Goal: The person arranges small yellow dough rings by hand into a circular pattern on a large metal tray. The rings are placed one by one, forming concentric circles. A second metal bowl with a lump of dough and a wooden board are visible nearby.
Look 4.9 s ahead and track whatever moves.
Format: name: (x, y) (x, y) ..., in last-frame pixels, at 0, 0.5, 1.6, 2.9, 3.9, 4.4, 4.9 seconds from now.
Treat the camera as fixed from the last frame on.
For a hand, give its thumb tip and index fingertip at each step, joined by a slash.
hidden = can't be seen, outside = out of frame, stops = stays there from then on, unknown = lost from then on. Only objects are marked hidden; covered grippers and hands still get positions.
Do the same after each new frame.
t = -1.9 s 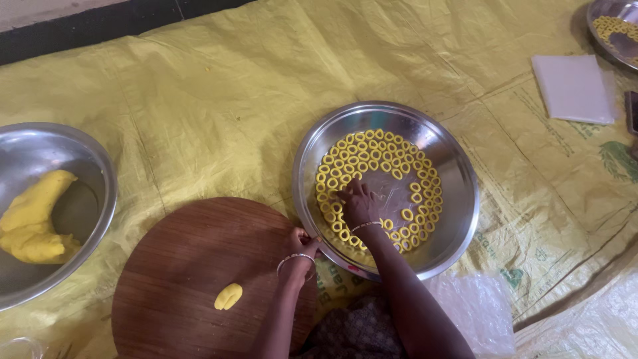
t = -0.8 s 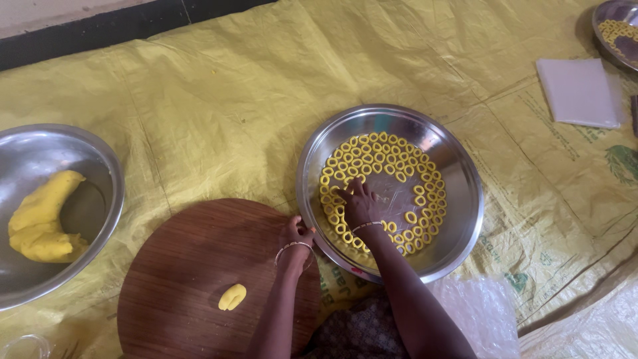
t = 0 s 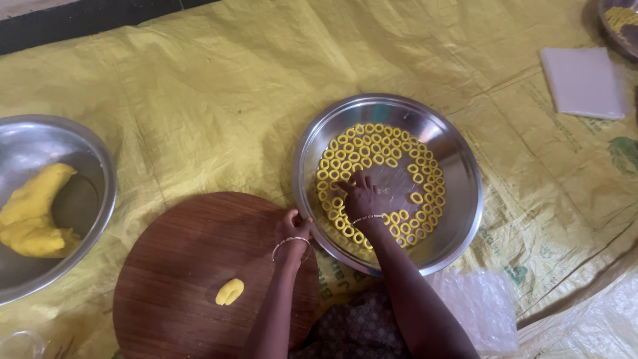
left hand: (311, 219)/(304, 214) (311, 217)/(307, 212) (310, 216)/(308, 213) (310, 216)/(306, 212) (331, 241)/(329, 241) (309, 215)/(306, 211) (310, 215)/(308, 211)
right hand: (348, 198)/(336, 183) (347, 201)/(334, 190) (356, 196)/(345, 183) (346, 193)/(336, 174) (363, 191)/(349, 175) (352, 198)/(344, 188) (347, 197)/(339, 191)

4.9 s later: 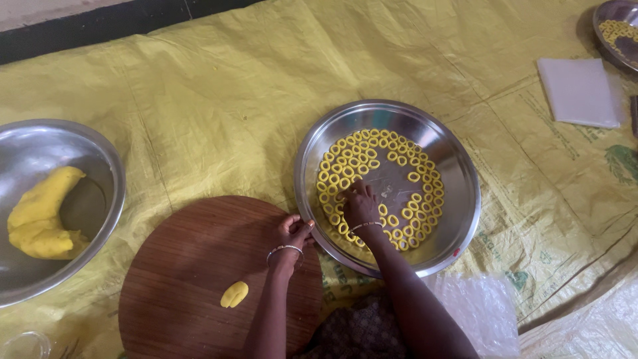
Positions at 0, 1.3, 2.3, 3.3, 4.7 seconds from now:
left hand: (311, 221)/(309, 217) (312, 222)/(310, 218) (332, 246)/(329, 250) (314, 228)/(315, 230) (312, 223)/(308, 219)

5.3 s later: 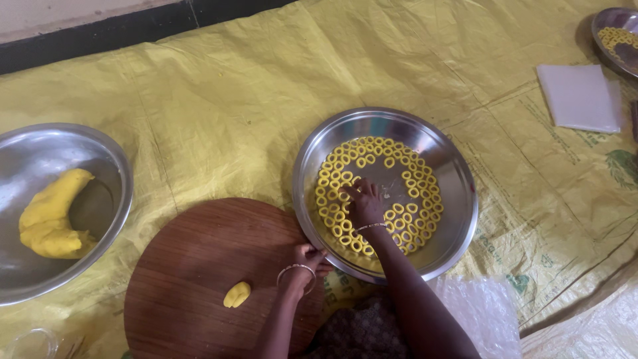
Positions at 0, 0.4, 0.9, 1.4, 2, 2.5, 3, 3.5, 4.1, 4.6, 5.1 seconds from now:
left hand: (325, 249)/(318, 249) (308, 230)/(304, 223) (311, 231)/(308, 229) (306, 230)/(304, 226) (310, 235)/(307, 233) (308, 231)/(306, 228) (311, 233)/(309, 231) (309, 236)/(305, 230) (308, 234)/(301, 229) (321, 248)/(318, 247) (319, 241)/(314, 247)
right hand: (351, 206)/(342, 189) (348, 211)/(333, 198) (353, 208)/(339, 193) (347, 214)/(336, 198) (348, 211)/(336, 197) (347, 213)/(337, 199) (350, 215)/(340, 198) (349, 215)/(333, 205) (347, 215)/(335, 208) (350, 211)/(339, 200) (349, 214)/(334, 206)

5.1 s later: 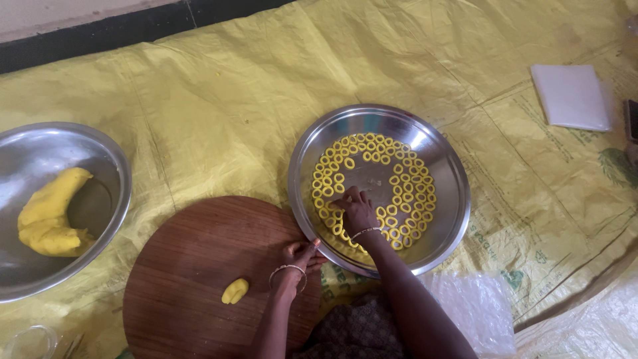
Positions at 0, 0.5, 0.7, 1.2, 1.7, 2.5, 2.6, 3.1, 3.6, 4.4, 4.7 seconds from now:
left hand: (317, 240)/(312, 246) (319, 244)/(318, 244) (320, 244)/(317, 244) (319, 244)/(316, 243) (312, 234)/(306, 229) (301, 219)/(299, 224) (297, 213)/(302, 226) (292, 213)/(298, 231) stops
right hand: (347, 213)/(331, 206) (347, 208)/(332, 192) (343, 213)/(330, 194) (344, 210)/(332, 195) (359, 203)/(346, 186) (359, 199)/(348, 182) (360, 193)/(353, 177) (376, 165)/(382, 150) (380, 162)/(382, 147) (368, 165)/(366, 151) (369, 163)/(365, 148)

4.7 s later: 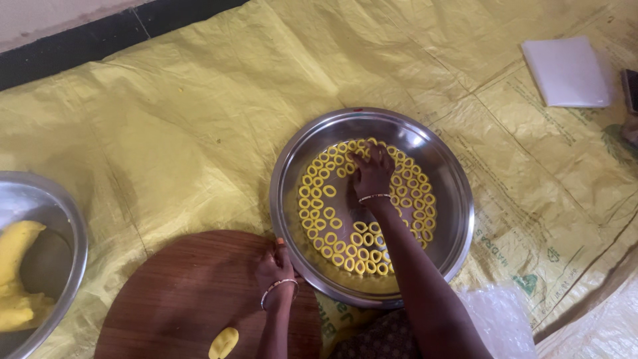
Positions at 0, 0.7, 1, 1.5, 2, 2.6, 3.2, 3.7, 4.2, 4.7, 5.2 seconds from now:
right hand: (357, 171)/(351, 155) (347, 177)/(338, 162) (344, 179)/(332, 166) (345, 181)/(330, 168) (343, 180)/(329, 170) (343, 185)/(329, 173) (338, 181)/(329, 173) (334, 191)/(321, 182) (337, 189)/(322, 178) (334, 198)/(316, 190) (325, 202)/(316, 198)

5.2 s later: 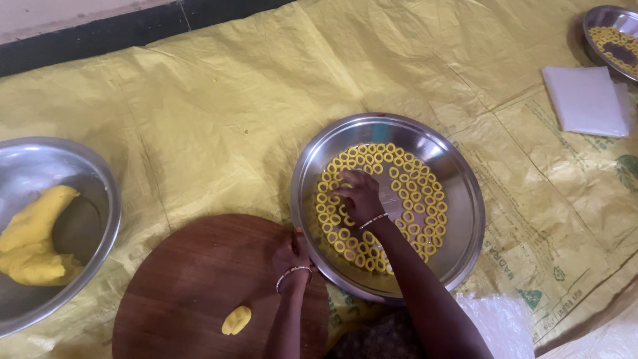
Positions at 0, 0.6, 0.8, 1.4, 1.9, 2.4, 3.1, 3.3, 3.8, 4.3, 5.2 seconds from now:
right hand: (342, 199)/(333, 194) (346, 202)/(335, 196) (349, 203)/(335, 195) (345, 212)/(334, 205) (348, 224)/(333, 218) (351, 219)/(336, 213) (351, 231)/(347, 223) (352, 231)/(344, 224) (352, 232)/(345, 224) (358, 232)/(343, 226) (358, 226)/(348, 218)

